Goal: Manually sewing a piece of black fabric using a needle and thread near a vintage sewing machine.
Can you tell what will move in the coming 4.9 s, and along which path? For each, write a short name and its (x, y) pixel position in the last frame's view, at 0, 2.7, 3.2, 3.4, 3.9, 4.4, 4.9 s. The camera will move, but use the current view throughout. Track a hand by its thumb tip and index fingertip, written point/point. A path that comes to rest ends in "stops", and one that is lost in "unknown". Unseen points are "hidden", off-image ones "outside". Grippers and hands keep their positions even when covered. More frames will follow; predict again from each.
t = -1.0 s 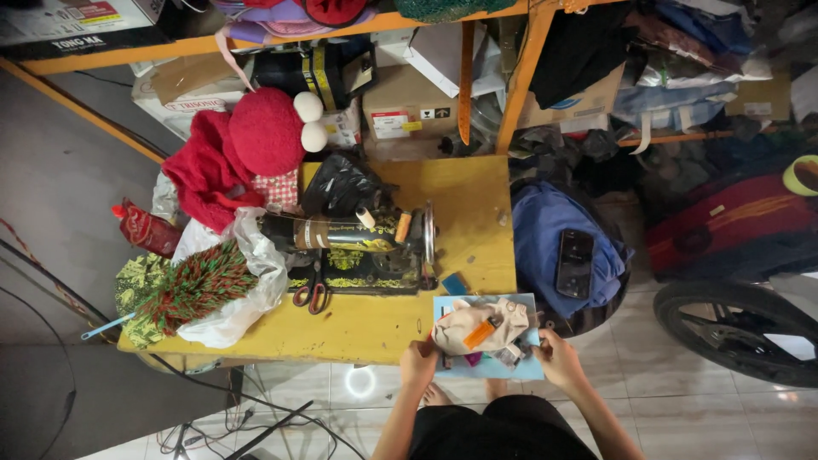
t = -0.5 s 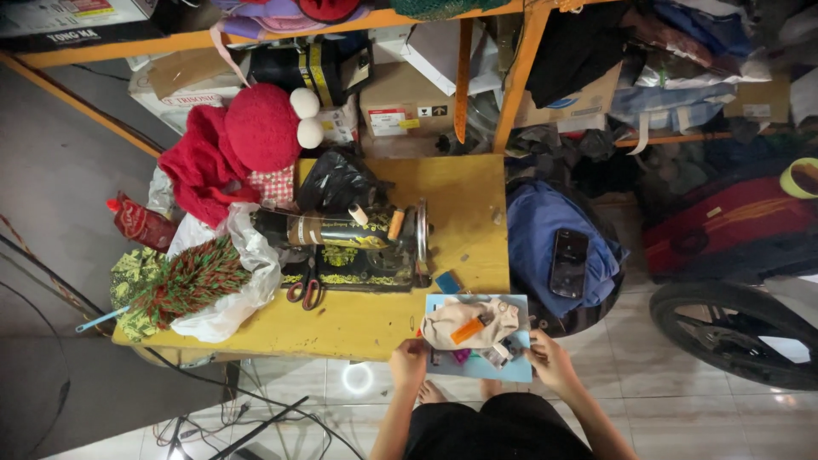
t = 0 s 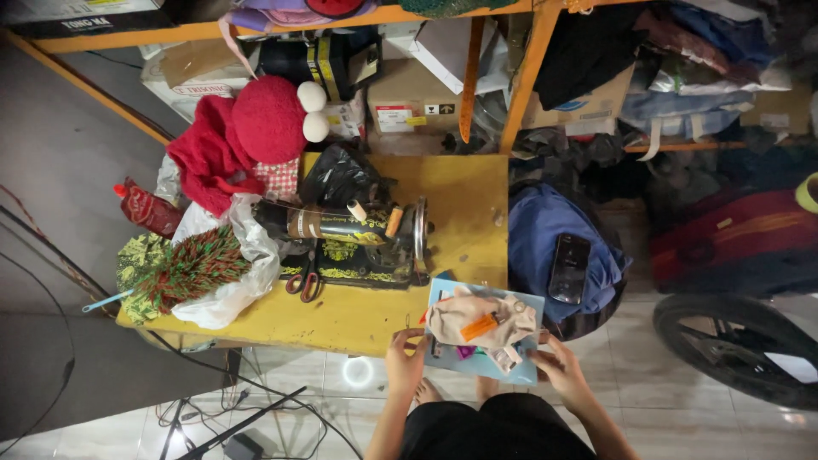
light blue book piled with beige cloth and sewing supplies: (482, 331) (405, 128) (401, 126) (404, 109) stops
right hand: (530, 353)/(527, 340) (431, 146)/(436, 147) (432, 143)/(433, 148) (437, 151)/(437, 152) (439, 232)/(430, 214) (455, 315)/(449, 287) (452, 306)/(451, 298)

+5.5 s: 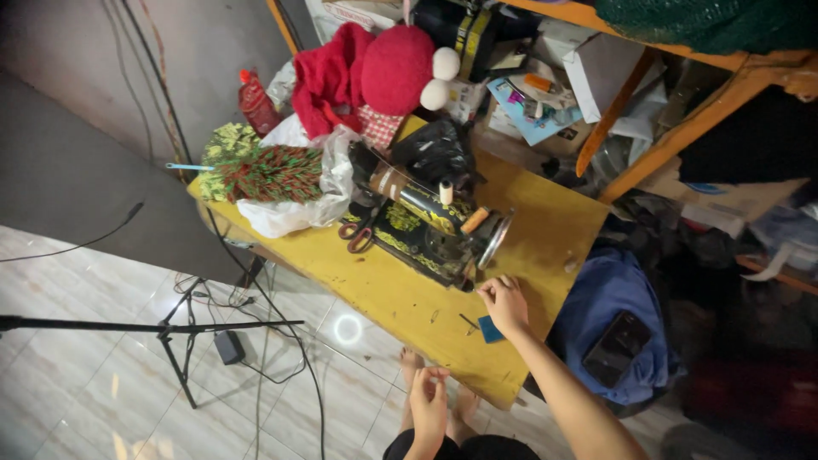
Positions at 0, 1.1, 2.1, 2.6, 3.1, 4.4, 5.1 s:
left hand: (441, 380)/(446, 374) (466, 309)/(471, 308) (381, 215)/(382, 209) (367, 205)/(370, 188) (368, 204)/(375, 168) (430, 304)/(431, 288) (415, 298)/(418, 283)
right hand: (478, 290)/(485, 290) (561, 291)/(558, 286) (393, 175)/(396, 178) (384, 167)/(389, 162) (381, 164)/(384, 165) (503, 307)/(523, 302) (495, 290)/(504, 295)

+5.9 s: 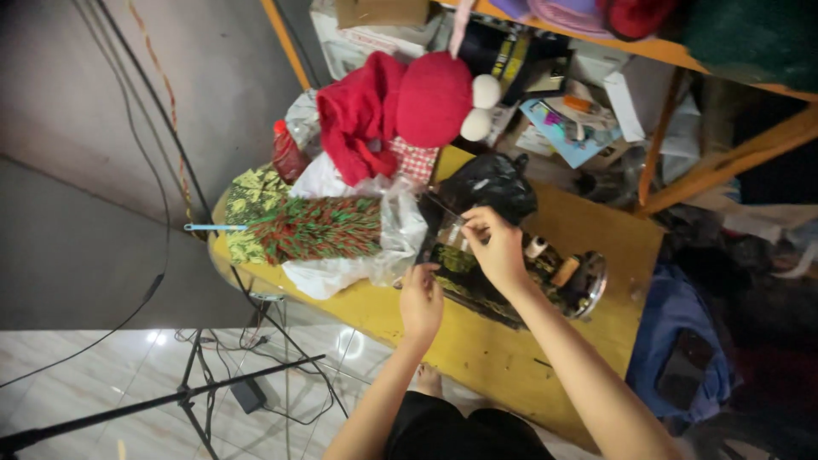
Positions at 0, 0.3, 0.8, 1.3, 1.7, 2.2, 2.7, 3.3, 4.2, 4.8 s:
left hand: (434, 281)/(434, 267) (433, 272)/(431, 258) (432, 247)/(428, 237) (442, 237)/(434, 235) (439, 233)/(435, 230) (434, 233)/(433, 232) (435, 232)/(434, 233) (440, 242)/(436, 234) (525, 372)/(524, 361) (553, 378)/(541, 368)
right hand: (464, 228)/(466, 217) (457, 222)/(463, 216) (454, 225)/(460, 217) (467, 215)/(473, 210) (453, 216)/(457, 212) (452, 220)/(456, 216) (450, 220)/(455, 213) (611, 296)/(605, 291) (555, 365)/(563, 364) (579, 355)/(582, 352)

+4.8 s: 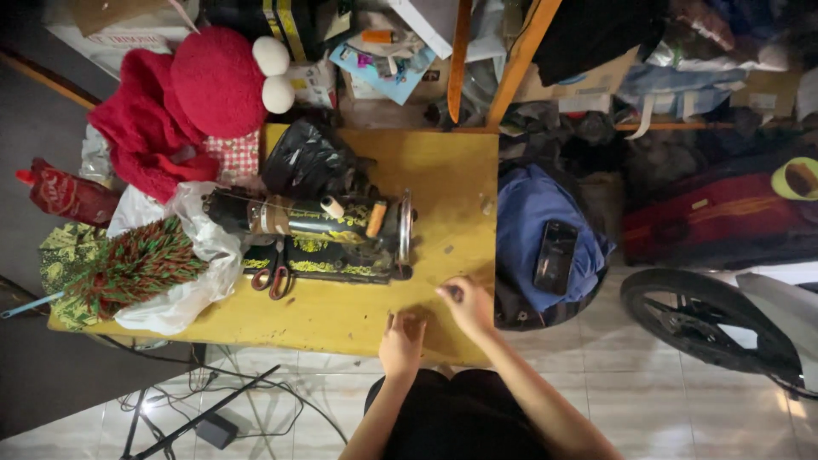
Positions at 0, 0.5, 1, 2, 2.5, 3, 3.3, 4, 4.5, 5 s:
left hand: (422, 321)/(410, 317) (419, 320)/(412, 320) (423, 320)/(416, 318) (390, 314)/(379, 313) (378, 316)/(371, 318) (376, 324)/(372, 325) (352, 311)/(348, 313) (271, 293)/(272, 285) (269, 290)/(271, 283) (276, 271)/(276, 260)
right hand: (440, 290)/(444, 286) (513, 279)/(514, 277) (453, 307)/(453, 299) (447, 323)/(448, 322) (458, 322)/(459, 322) (435, 318)/(434, 320) (394, 299)/(391, 298) (272, 213)/(275, 219) (271, 213)/(276, 220) (283, 254)/(287, 264)

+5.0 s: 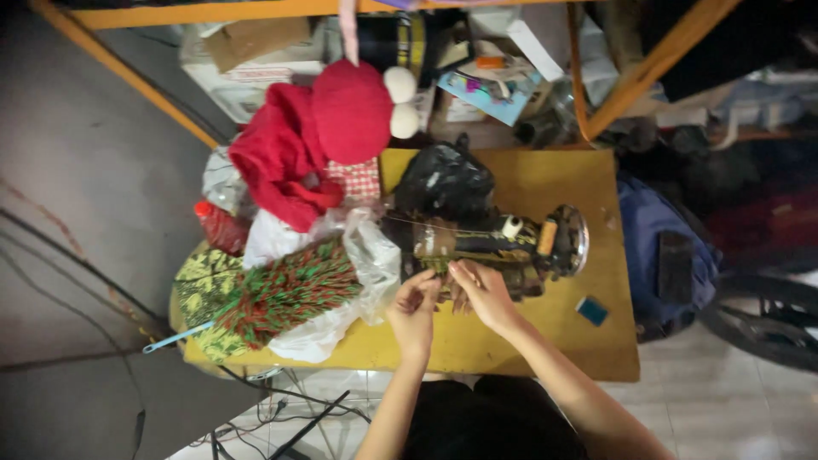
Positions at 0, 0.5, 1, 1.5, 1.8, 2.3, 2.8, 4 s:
black plastic bag: (445, 180) (445, 180) (445, 180) (445, 180) (445, 180) (453, 179) (452, 196) (587, 154)
left hand: (437, 285)/(433, 273) (435, 275)/(438, 270) (404, 289)/(413, 286) (386, 299)/(404, 299) (385, 271)/(394, 267) (444, 148)/(433, 139) (469, 148)/(453, 154) (629, 22)/(619, 40)
right hand: (454, 267)/(448, 277) (447, 285)/(441, 289) (431, 244)/(425, 252) (426, 240)/(420, 252) (458, 276)/(451, 286) (495, 311)/(485, 316) (512, 330)/(501, 337) (593, 292)/(587, 286)

